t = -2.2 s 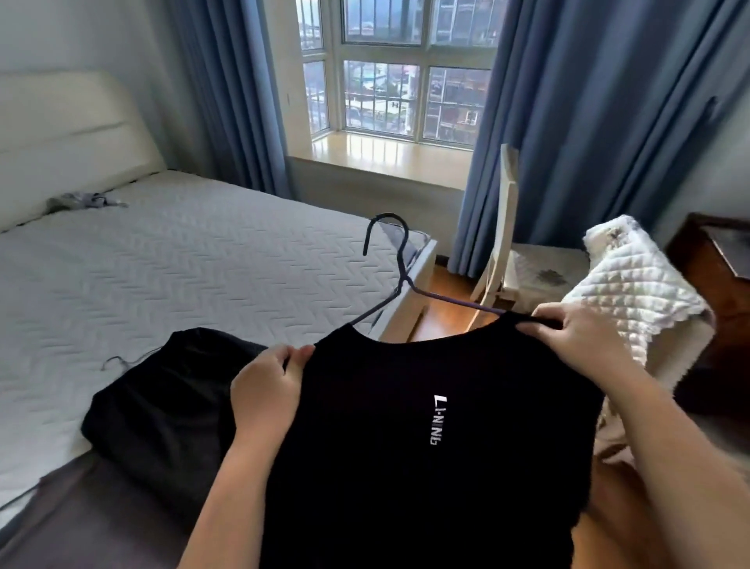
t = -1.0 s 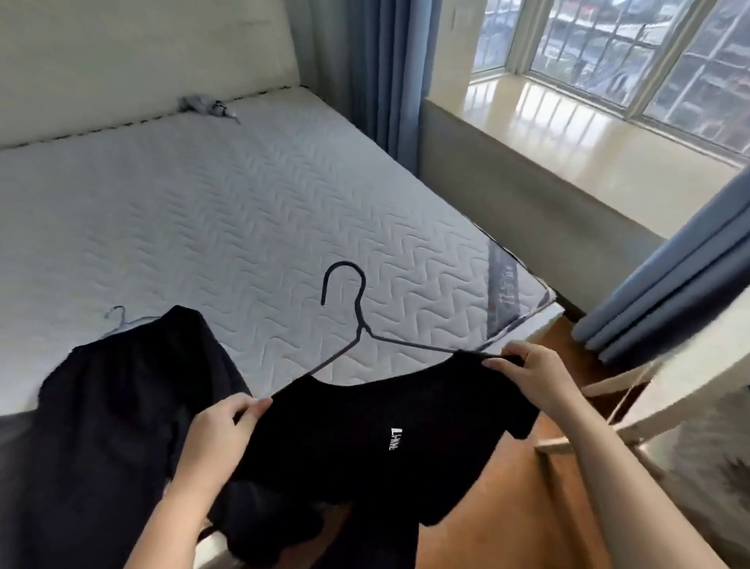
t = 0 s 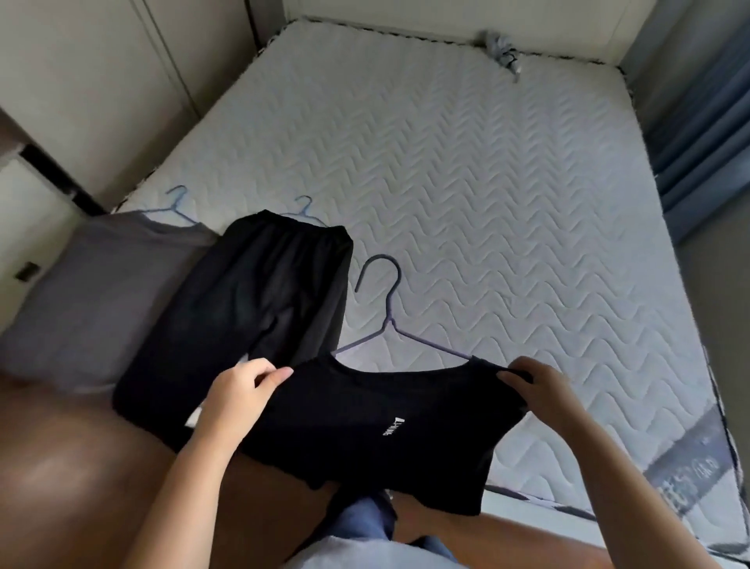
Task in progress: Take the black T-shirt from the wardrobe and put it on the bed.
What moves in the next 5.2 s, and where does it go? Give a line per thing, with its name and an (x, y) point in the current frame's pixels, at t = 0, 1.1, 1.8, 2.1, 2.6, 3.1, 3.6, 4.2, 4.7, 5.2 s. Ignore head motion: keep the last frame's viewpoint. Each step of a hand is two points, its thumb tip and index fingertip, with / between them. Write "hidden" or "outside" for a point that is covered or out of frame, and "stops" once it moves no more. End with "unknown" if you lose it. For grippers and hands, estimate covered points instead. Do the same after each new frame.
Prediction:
black Li-Ning T-shirt on purple hanger: (381, 440) (346, 397) (385, 341) (401, 326) (398, 334) (385, 353) stops
left hand: (288, 366)/(277, 383) (267, 293)/(248, 311) (330, 225)/(322, 231) (350, 226)/(341, 232) (347, 240)/(341, 250) (334, 242)/(330, 247) (270, 372)/(279, 370) (198, 435)/(205, 432) unknown
right hand: (499, 374)/(503, 381) (457, 319)/(464, 334) (489, 258)/(489, 266) (478, 258)/(478, 263) (466, 266)/(466, 268) (476, 296)/(475, 290) (461, 394)/(460, 392) (394, 362)/(390, 362) (102, 507)/(103, 506) (64, 421)/(68, 424)

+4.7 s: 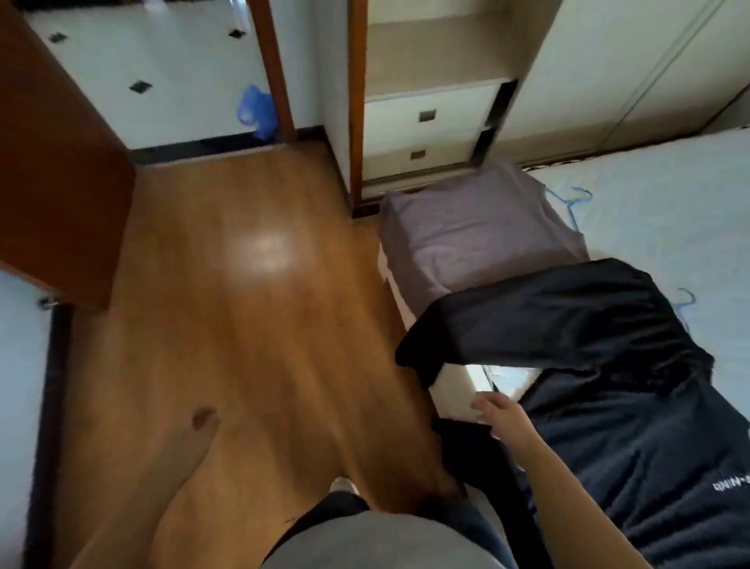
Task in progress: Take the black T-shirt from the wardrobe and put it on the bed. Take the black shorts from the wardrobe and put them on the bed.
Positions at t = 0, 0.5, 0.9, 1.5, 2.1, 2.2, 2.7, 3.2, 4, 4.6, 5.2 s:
right hand: (475, 401)/(470, 398) (463, 307)/(457, 308) (429, 212)/(423, 213) (463, 121)/(456, 125) outside outside outside outside outside outside outside

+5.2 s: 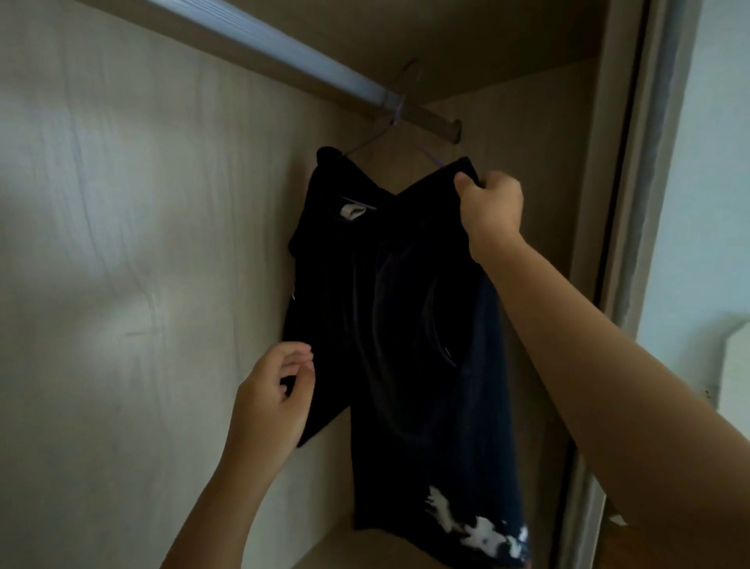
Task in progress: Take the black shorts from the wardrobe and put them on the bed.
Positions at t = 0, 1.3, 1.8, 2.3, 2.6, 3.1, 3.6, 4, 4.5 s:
black shorts on purple hanger: (410, 352) outside outside outside hidden hidden hidden hidden hidden
left hand: (308, 360)/(317, 346) (193, 513)/(178, 479) outside unknown
right hand: (460, 169)/(458, 189) (486, 405)/(501, 446) (377, 491)/(395, 518) outside unknown

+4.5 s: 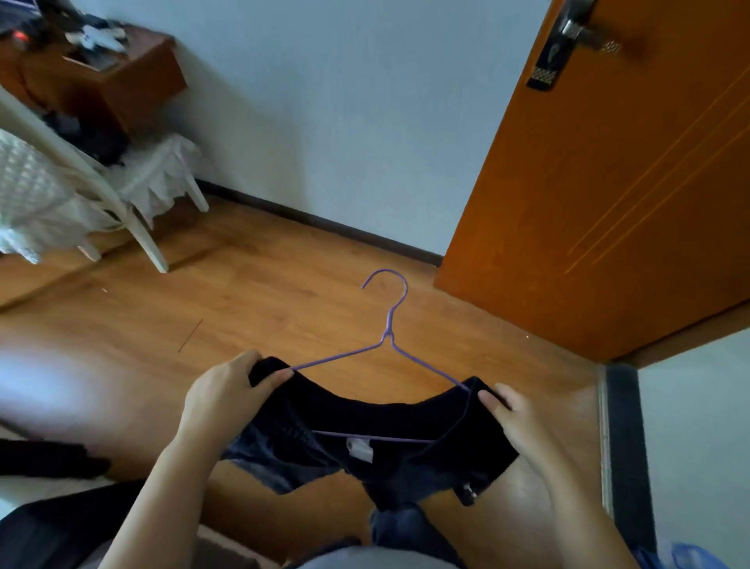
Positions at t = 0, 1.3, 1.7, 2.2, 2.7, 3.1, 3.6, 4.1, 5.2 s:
black shorts on purple hanger: (369, 463) outside outside outside outside outside outside outside outside
left hand: (286, 363)/(257, 378) outside outside outside outside outside outside outside outside
right hand: (472, 384)/(475, 389) outside outside outside outside outside outside outside outside

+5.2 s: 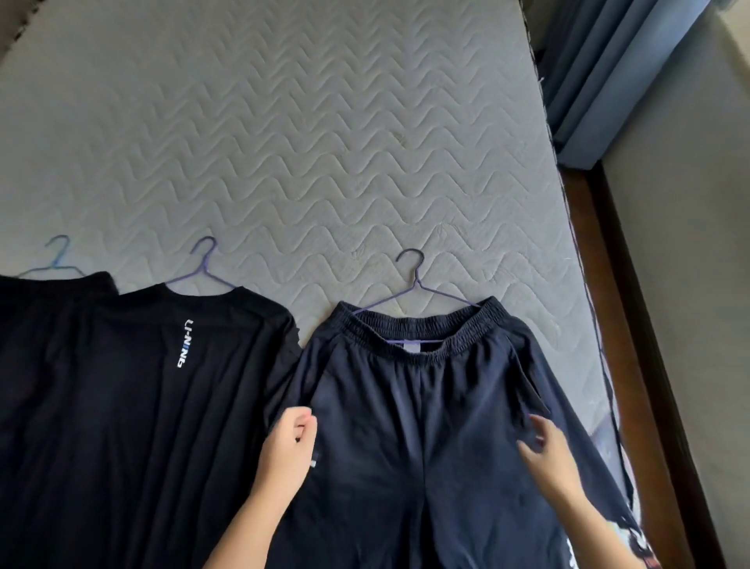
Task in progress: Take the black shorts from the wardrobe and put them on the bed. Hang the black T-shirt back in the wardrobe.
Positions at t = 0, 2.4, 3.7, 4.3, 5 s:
black Li-Ning T-shirt on purple hanger: (152, 440) (152, 440) (152, 440) (211, 402) (147, 436)
left hand: (313, 417)/(317, 411) outside outside (111, 305)/(111, 302) (20, 333)/(15, 331)
right hand: (519, 448)/(528, 421) outside (165, 420)/(184, 415) (271, 317)/(288, 306) (233, 363)/(241, 365)

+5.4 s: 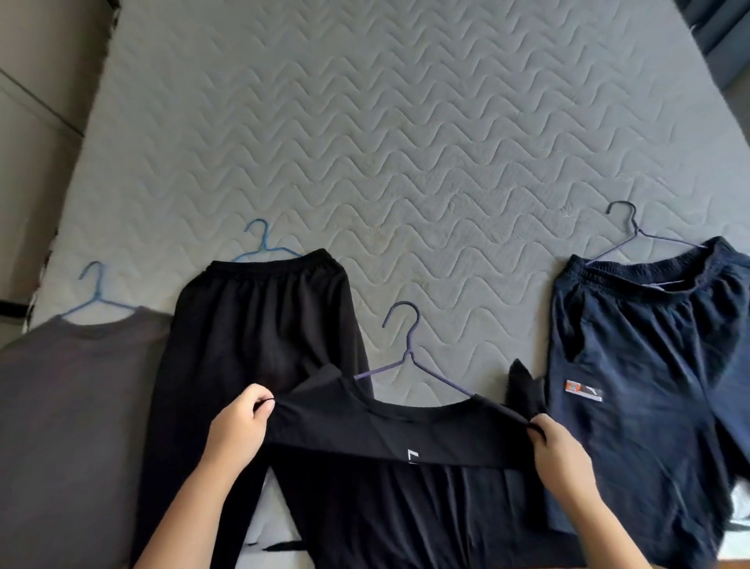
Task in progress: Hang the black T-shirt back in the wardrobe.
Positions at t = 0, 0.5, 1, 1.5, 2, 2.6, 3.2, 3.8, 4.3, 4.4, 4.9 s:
black Li-Ning T-shirt on purple hanger: (410, 487) (415, 552) outside outside outside outside outside outside outside outside hidden
left hand: (269, 398)/(273, 398) outside outside outside unknown
right hand: (532, 431)/(528, 434) (551, 536)/(542, 544) outside outside outside outside outside outside outside unknown

